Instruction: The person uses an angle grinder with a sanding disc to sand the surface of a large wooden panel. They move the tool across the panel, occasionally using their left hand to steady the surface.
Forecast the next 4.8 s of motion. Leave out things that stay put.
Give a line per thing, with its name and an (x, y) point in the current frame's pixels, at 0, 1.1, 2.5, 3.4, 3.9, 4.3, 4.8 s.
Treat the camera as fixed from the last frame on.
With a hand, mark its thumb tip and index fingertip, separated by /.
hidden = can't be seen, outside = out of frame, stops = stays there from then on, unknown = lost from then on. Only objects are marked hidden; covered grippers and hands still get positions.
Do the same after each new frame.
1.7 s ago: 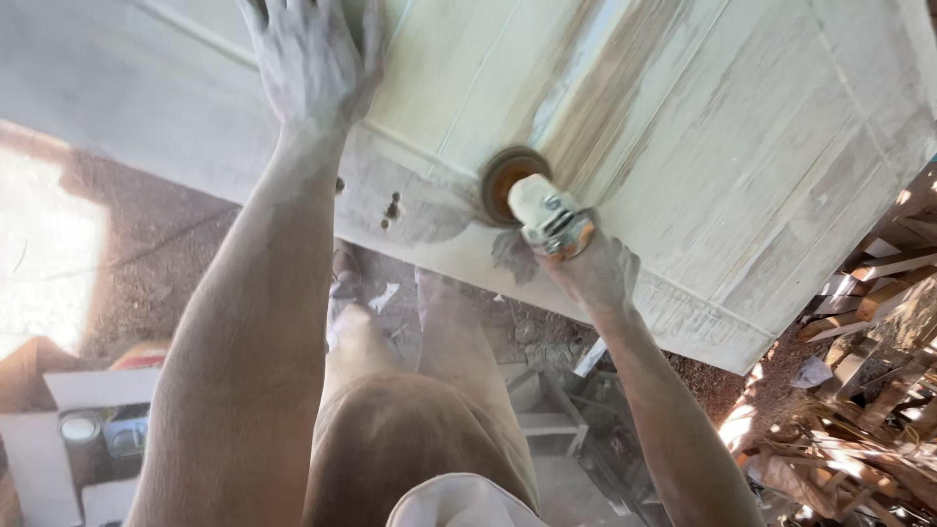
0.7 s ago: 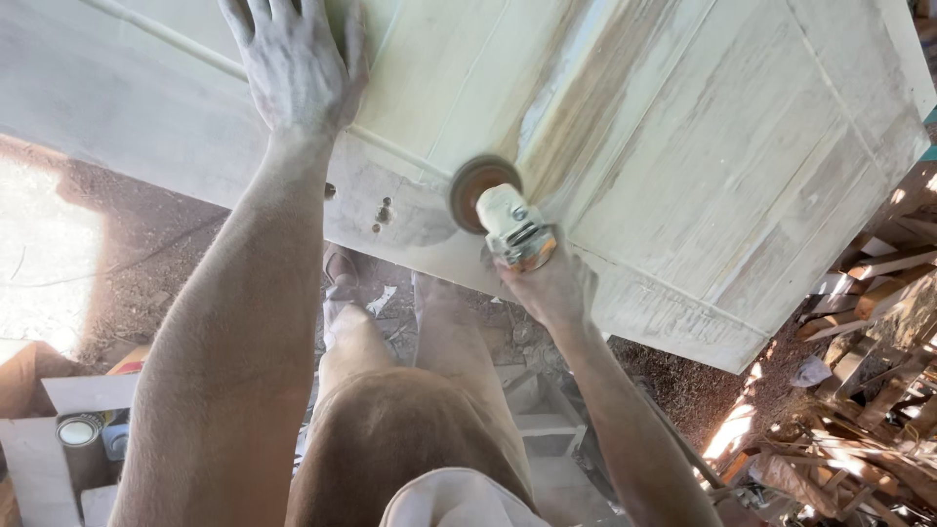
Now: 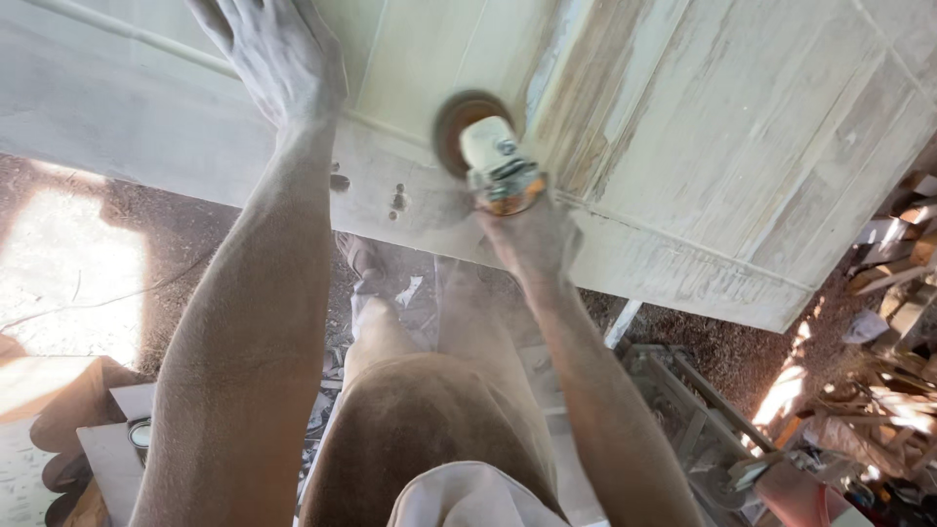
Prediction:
orange angle grinder with sanding disc: (505, 181) (510, 244) outside (565, 164) (676, 24) outside (584, 129)
right hand: (476, 212)/(528, 183) (479, 263)/(495, 243) outside (548, 189)/(588, 129) (640, 57)/(679, 49) outside (559, 163)/(602, 113)

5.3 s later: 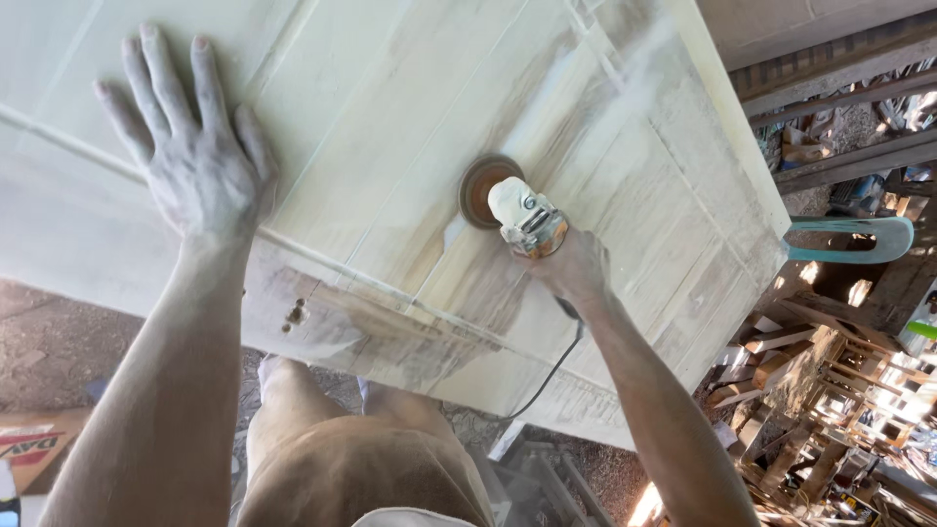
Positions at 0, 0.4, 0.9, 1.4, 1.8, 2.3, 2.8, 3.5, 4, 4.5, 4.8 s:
orange angle grinder with sanding disc: (534, 230) (593, 143) (607, 122) (520, 241) (474, 288) (630, 109) (533, 158) (563, 112) (597, 148) (501, 293) (496, 281)
left hand: (240, 106)/(190, 41) (248, 107)/(200, 48) (251, 113)/(203, 47) (229, 112)/(178, 47) (225, 119)/(175, 52) (242, 121)/(197, 56) (223, 114)/(179, 49) (218, 115)/(176, 55) (225, 119)/(180, 57) (208, 117)/(155, 59) (201, 124)/(152, 58)
right hand: (513, 258)/(544, 238) (570, 166)/(596, 158) (583, 143)/(606, 135) (497, 268)/(535, 235) (459, 312)/(499, 275) (598, 135)/(630, 125) (509, 194)/(550, 183) (531, 147)/(573, 133) (572, 172)/(596, 167) (477, 321)/(522, 282) (475, 310)/(513, 282)

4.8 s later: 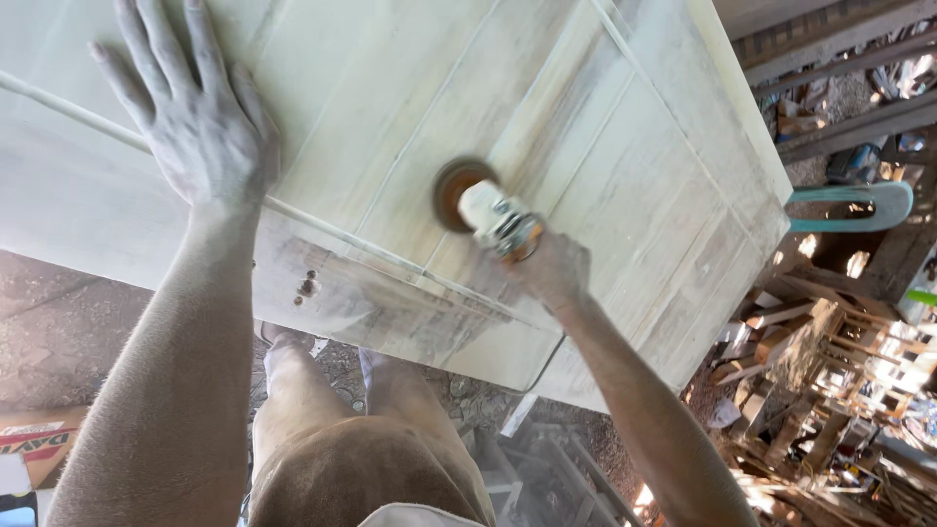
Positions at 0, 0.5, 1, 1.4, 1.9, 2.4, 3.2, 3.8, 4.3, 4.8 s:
orange angle grinder with sanding disc: (508, 233) (611, 121) (624, 103) (509, 242) (557, 184) (638, 65) (456, 286) (615, 53) (523, 171) (456, 374)
left hand: (234, 55)/outside (246, 60)/(201, 0) (247, 57)/outside (213, 41)/outside (225, 43)/outside (235, 48)/outside (213, 50)/outside (226, 48)/outside (235, 53)/outside (416, 364)/(384, 350)
right hand: (488, 260)/(524, 234) (586, 148)/(622, 142) (597, 127)/(626, 112) (487, 271)/(530, 236) (531, 211)/(570, 194) (608, 89)/(641, 85) (448, 315)/(488, 268) (584, 80)/(625, 72) (496, 193)/(528, 194) (427, 390)/(451, 362)

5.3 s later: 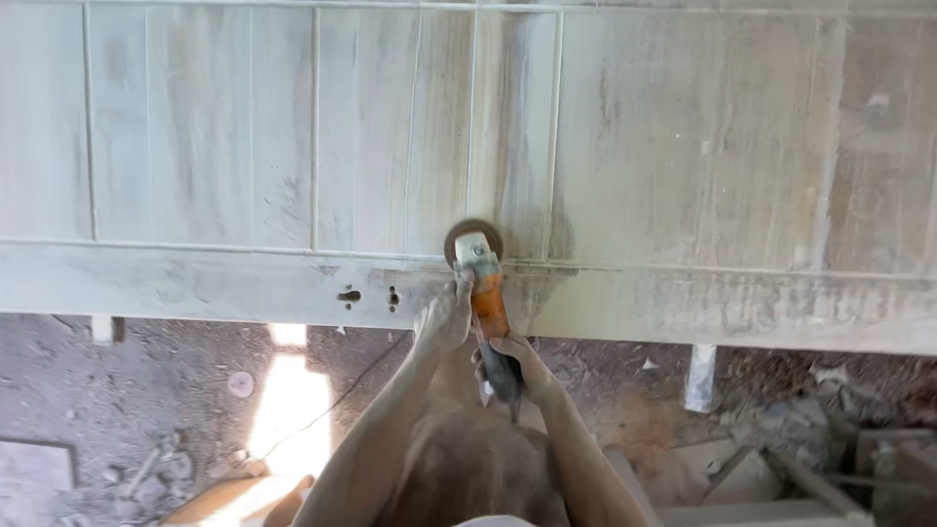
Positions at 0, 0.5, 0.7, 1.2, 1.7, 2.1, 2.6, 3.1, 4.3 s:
orange angle grinder with sanding disc: (488, 300) (477, 192) (470, 134) (457, 186) (468, 324) (474, 293) (491, 135) (478, 147) (491, 236)
left hand: (465, 269)/(459, 287) (466, 150)/(453, 176) (464, 91)/(467, 129) (447, 141)/(447, 174) (463, 285)/(458, 308) (472, 252)/(464, 270) (491, 84)/(480, 133) (470, 94)/(473, 137) (490, 193)/(488, 217)
right hand: (491, 335)/(480, 331) (468, 230)/(461, 239) (459, 174)/(454, 188) (448, 223)/(445, 237) (464, 364)/(459, 363) (469, 331)/(462, 333) (481, 167)/(472, 183) (466, 182)/(462, 192) (469, 272)/(471, 270)

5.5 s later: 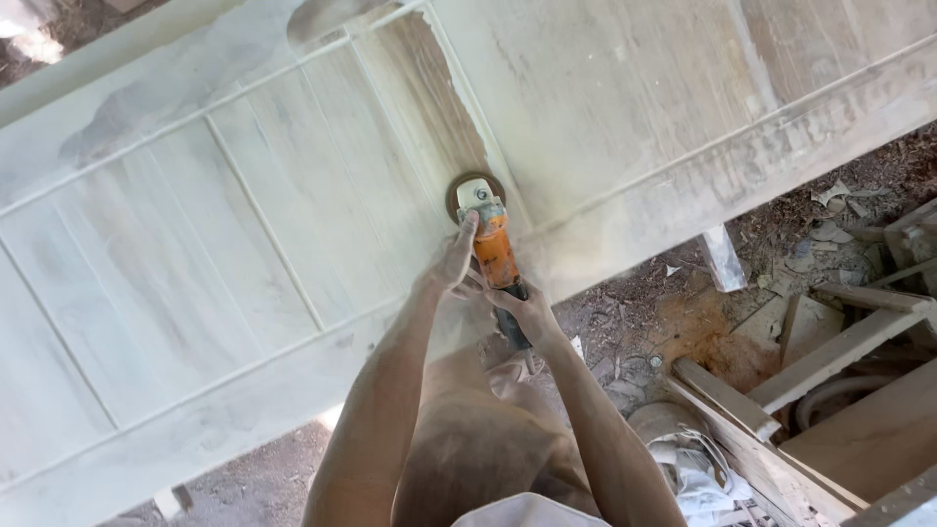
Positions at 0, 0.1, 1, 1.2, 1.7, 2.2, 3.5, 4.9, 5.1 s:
orange angle grinder with sanding disc: (493, 255) (497, 274) (449, 132) (429, 74) (442, 131) (504, 258) (400, 50) (421, 178) (389, 103)
left hand: (469, 211)/(480, 231) (475, 237)/(487, 250) (420, 102)/(440, 151) (396, 39)/(418, 95) (410, 91)/(430, 126) (479, 227)/(489, 263) (367, 10)/(398, 67) (392, 162)/(416, 189) (351, 75)/(376, 93)
right hand: (489, 292)/(492, 286) (496, 314)/(498, 310) (447, 178)/(447, 180) (422, 119)/(427, 127) (435, 174)/(443, 178) (500, 300)/(503, 297) (390, 94)/(399, 108) (425, 226)/(430, 226) (384, 152)/(391, 156)

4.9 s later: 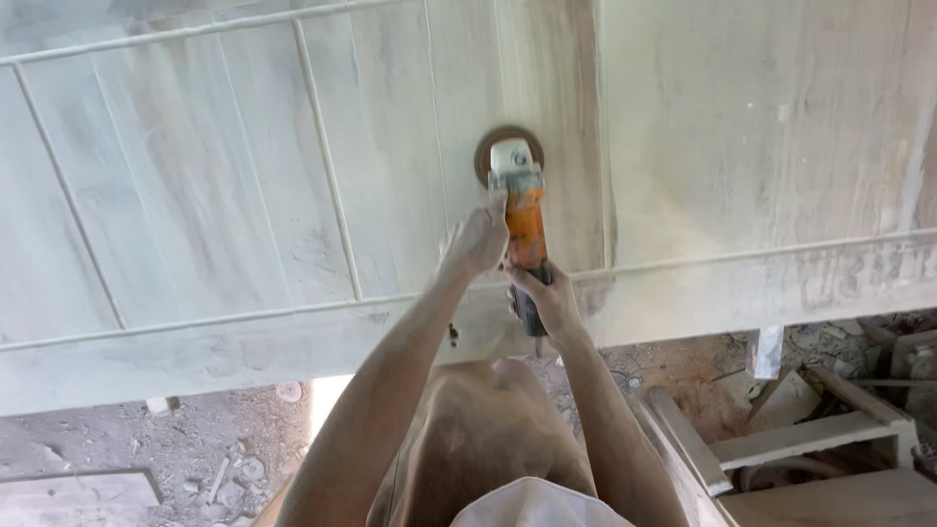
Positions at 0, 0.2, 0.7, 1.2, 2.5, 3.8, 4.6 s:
orange angle grinder with sanding disc: (524, 222) (520, 135) (502, 90) (503, 230) (517, 116) (549, 353) (563, 204)
left hand: (503, 199)/(511, 227) (495, 95)/(505, 115) (479, 39)/(486, 74) (483, 189)/(483, 229) (495, 85)/(500, 111) (534, 314)/(528, 358) (544, 166)/(542, 195)
right hand: (515, 278)/(515, 273) (501, 189)/(500, 188) (482, 138)/(484, 148) (489, 279)/(492, 274) (497, 168)/(498, 173) (534, 397)/(533, 391) (543, 248)/(541, 252)

